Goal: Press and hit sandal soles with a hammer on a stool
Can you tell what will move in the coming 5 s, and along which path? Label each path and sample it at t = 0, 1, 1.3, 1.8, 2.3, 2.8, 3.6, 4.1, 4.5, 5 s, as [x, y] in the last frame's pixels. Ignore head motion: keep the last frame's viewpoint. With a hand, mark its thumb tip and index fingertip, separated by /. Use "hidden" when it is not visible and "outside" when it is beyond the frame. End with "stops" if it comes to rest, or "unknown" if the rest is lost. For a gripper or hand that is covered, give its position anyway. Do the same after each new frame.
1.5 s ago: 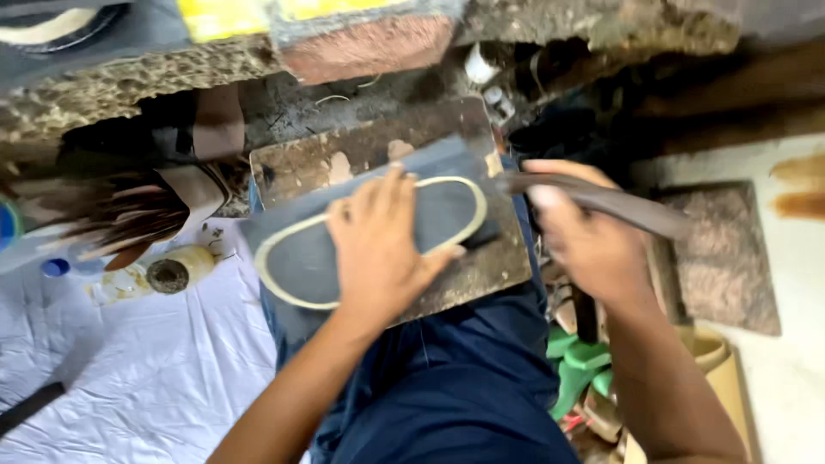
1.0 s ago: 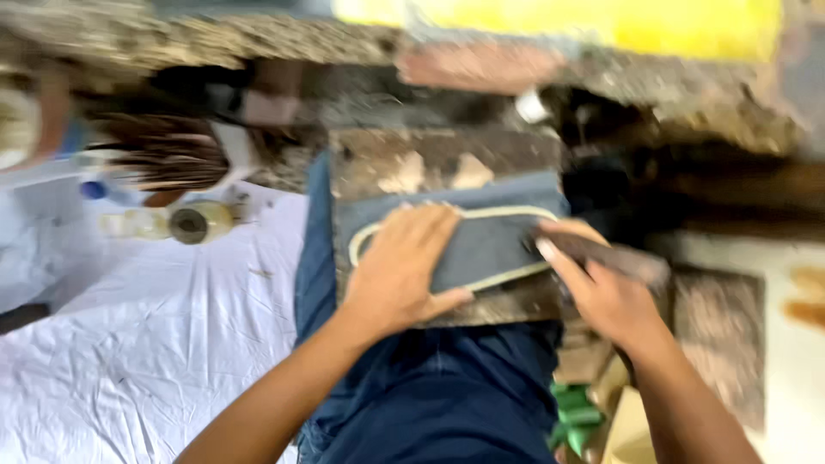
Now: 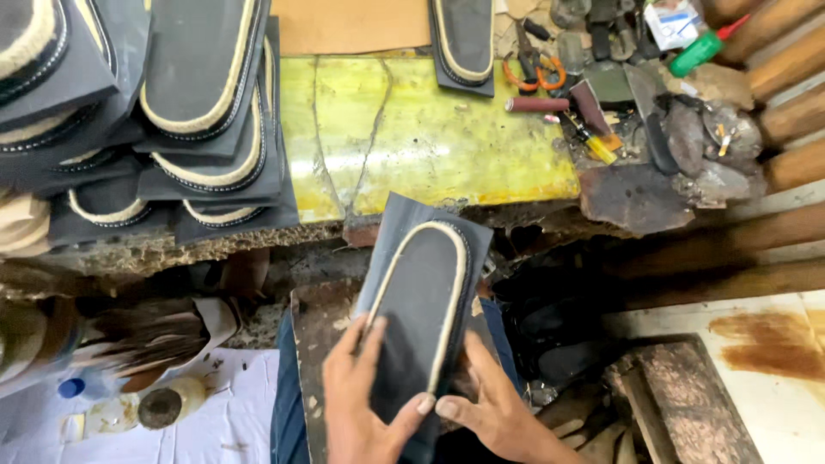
cobbler's hammer: [487, 368] [451, 379] [462, 373] [628, 360] [512, 331] [358, 360] [474, 372] [336, 397] [499, 354] [497, 327]
black sandal sole with rope trim: [415, 316] [449, 9] [449, 9] hidden hidden hidden hidden hidden hidden hidden
black sandal sole with rope trim: [200, 58] [209, 4] [221, 18] [418, 361] [398, 364] [390, 359] [390, 374] [386, 359] [389, 361] [391, 365]
left hand: [420, 389]/[376, 320] [269, 75]/[230, 37] [231, 46]/[212, 52] [398, 432]/[373, 372] [370, 420]/[336, 357] [362, 412]/[330, 348] [366, 421]/[333, 358] [351, 418]/[323, 358] [361, 416]/[330, 355] [360, 416]/[330, 353]
right hand: [446, 385]/[448, 315] [469, 360]/[462, 340] [470, 399]/[471, 372] [611, 363]/[611, 325] [480, 342]/[477, 328] [333, 375]/[331, 358] [450, 384]/[438, 364] [317, 414]/[326, 397] [471, 356]/[472, 347] [458, 332]/[469, 329]

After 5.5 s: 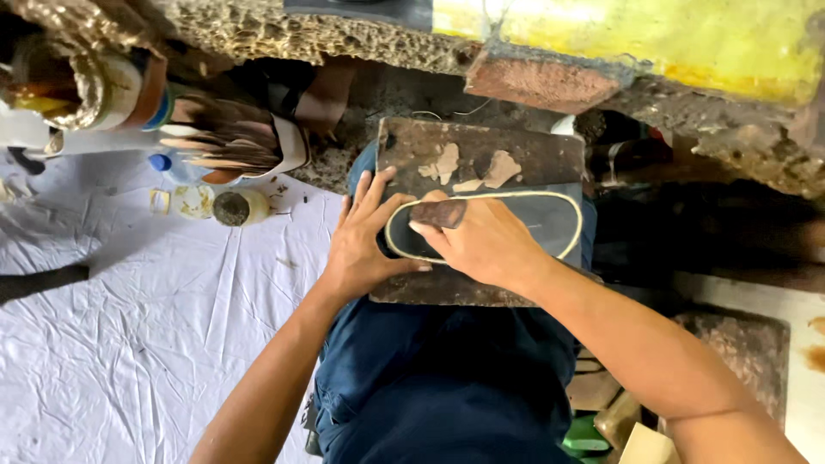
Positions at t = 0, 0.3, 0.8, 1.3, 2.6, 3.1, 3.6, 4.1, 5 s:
cobbler's hammer: [440, 214] [449, 214] [658, 312] [636, 214] [725, 192] [577, 358] [539, 241] [544, 158] [622, 277]
black sandal sole with rope trim: [496, 226] [506, 229] [489, 233] [482, 238] [429, 254] [461, 249] [453, 234] [452, 253] [493, 245]
left hand: [431, 275]/[419, 203] [429, 278]/[418, 200] [543, 293]/[579, 243] [541, 289]/[568, 247] [491, 280]/[481, 203] [468, 268]/[452, 208] [480, 260]/[473, 205] [487, 276]/[469, 209] [530, 292]/[557, 252]
right hand: [415, 223]/[431, 216] [432, 223]/[437, 211] [627, 288]/[637, 265] [588, 212]/[585, 193] [717, 183]/[722, 151] [538, 342]/[537, 309] [502, 234]/[507, 211] [511, 178]/[524, 177] [594, 257]/[602, 236]

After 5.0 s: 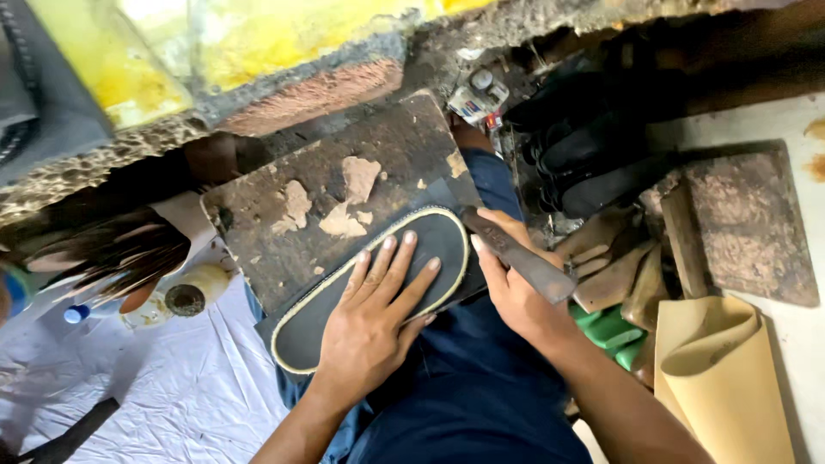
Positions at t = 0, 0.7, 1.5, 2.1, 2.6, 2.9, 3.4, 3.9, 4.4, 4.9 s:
cobbler's hammer: [518, 255] [554, 274] [526, 290] [407, 186] [517, 315] [474, 277] [517, 245] [469, 233] [416, 296] [389, 328]
black sandal sole with rope trim: [367, 290] [251, 357] [335, 276] [301, 289] [319, 299] [306, 290] [307, 292] [295, 314] [191, 357] [298, 183]
left hand: [432, 314]/[437, 265] [280, 354]/[227, 293] [425, 292]/[419, 239] [416, 292]/[405, 239] [417, 287]/[400, 235] [414, 277]/[396, 224] [416, 279]/[398, 223] [417, 293]/[357, 217] [262, 372]/[132, 320] [234, 274]/[60, 111]
right hand: [481, 247]/[483, 216] [522, 257]/[519, 230] [491, 279]/[491, 249] [397, 213]/[383, 197] [477, 297]/[478, 268] [446, 276]/[448, 252] [487, 236]/[490, 212] [441, 254]/[437, 219] [428, 314]/[415, 258] [372, 274]/[393, 205]

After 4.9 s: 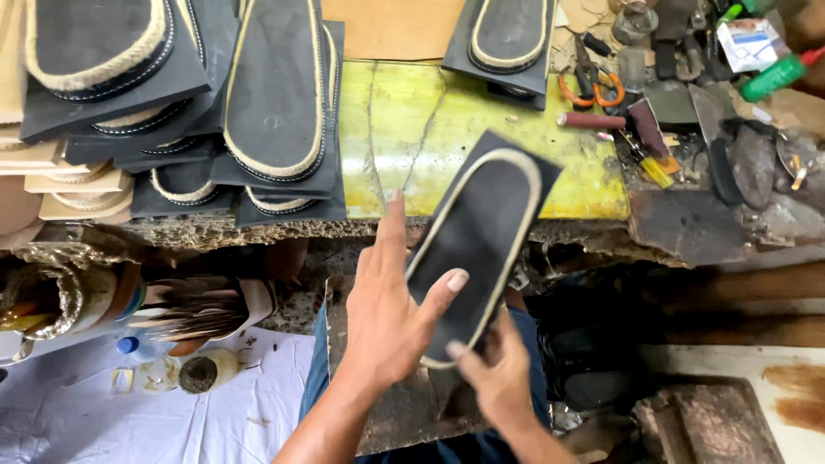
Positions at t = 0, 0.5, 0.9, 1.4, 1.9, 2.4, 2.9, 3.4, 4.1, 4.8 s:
cobbler's hammer: [468, 373] [455, 377] [474, 379] [514, 382] [600, 375] [478, 361] [369, 388] [525, 350] [507, 355] [523, 345]
black sandal sole with rope trim: [474, 251] [482, 11] [482, 11] hidden hidden hidden hidden hidden hidden hidden
black sandal sole with rope trim: [275, 84] [275, 84] [277, 103] [297, 140] [445, 377] [428, 379] [437, 366] [432, 350] [441, 352] [417, 376]
left hand: [457, 271]/[391, 195] [326, 189]/[285, 136] [290, 186]/[283, 151] [280, 247]/[263, 224] [351, 428]/[348, 361] [390, 419]/[367, 347] [394, 410]/[356, 349] [392, 397]/[359, 339] [392, 398]/[363, 340] [421, 417]/[446, 407]
right hand: [452, 342]/[474, 303] [550, 47]/[574, 25] [485, 409]/[491, 375] [520, 386]/[523, 355] [603, 386]/[589, 355] [491, 381]/[476, 349] [382, 388]/[376, 358] [521, 364]/[513, 345] [494, 372]/[486, 353] [517, 364]/[511, 347]

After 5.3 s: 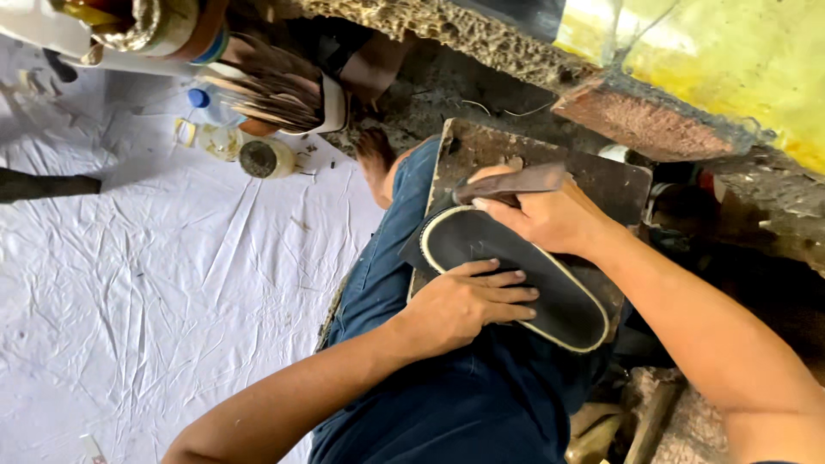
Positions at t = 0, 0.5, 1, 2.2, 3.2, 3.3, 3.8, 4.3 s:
cobbler's hammer: [513, 184] [657, 269] [660, 388] [645, 259] [432, 261] [429, 278] [784, 310] [567, 407]
black sandal sole with rope trim: [513, 276] [506, 281] [500, 285] [492, 277] [544, 307] [542, 307] [480, 236] [528, 252]
left hand: [514, 317]/[530, 313] [413, 266]/[394, 243] [600, 224]/[609, 201] [523, 334]/[562, 300] [537, 364]/[583, 335] [531, 359]/[582, 337] [526, 295]/[515, 210] [495, 277]/[496, 235]
right hand: [483, 207]/[474, 186] [609, 262]/[633, 223] [603, 371]/[611, 335] [598, 262]/[592, 240] [425, 273]/[402, 257] [431, 283]/[404, 264] [751, 299]/[772, 254] [517, 374]/[529, 341]

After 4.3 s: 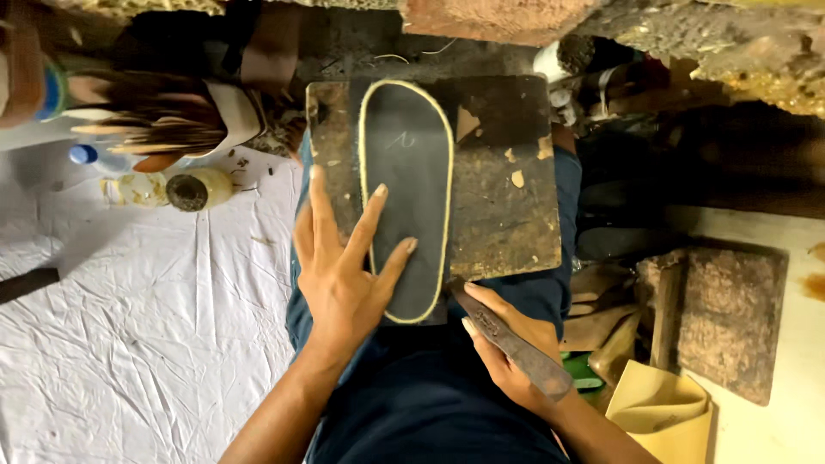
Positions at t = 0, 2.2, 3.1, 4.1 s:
cobbler's hammer: [511, 342] [543, 216] stops
black sandal sole with rope trim: hidden outside outside [427, 207]
left hand: [408, 234]/[386, 192] outside outside [392, 296]/[342, 207]

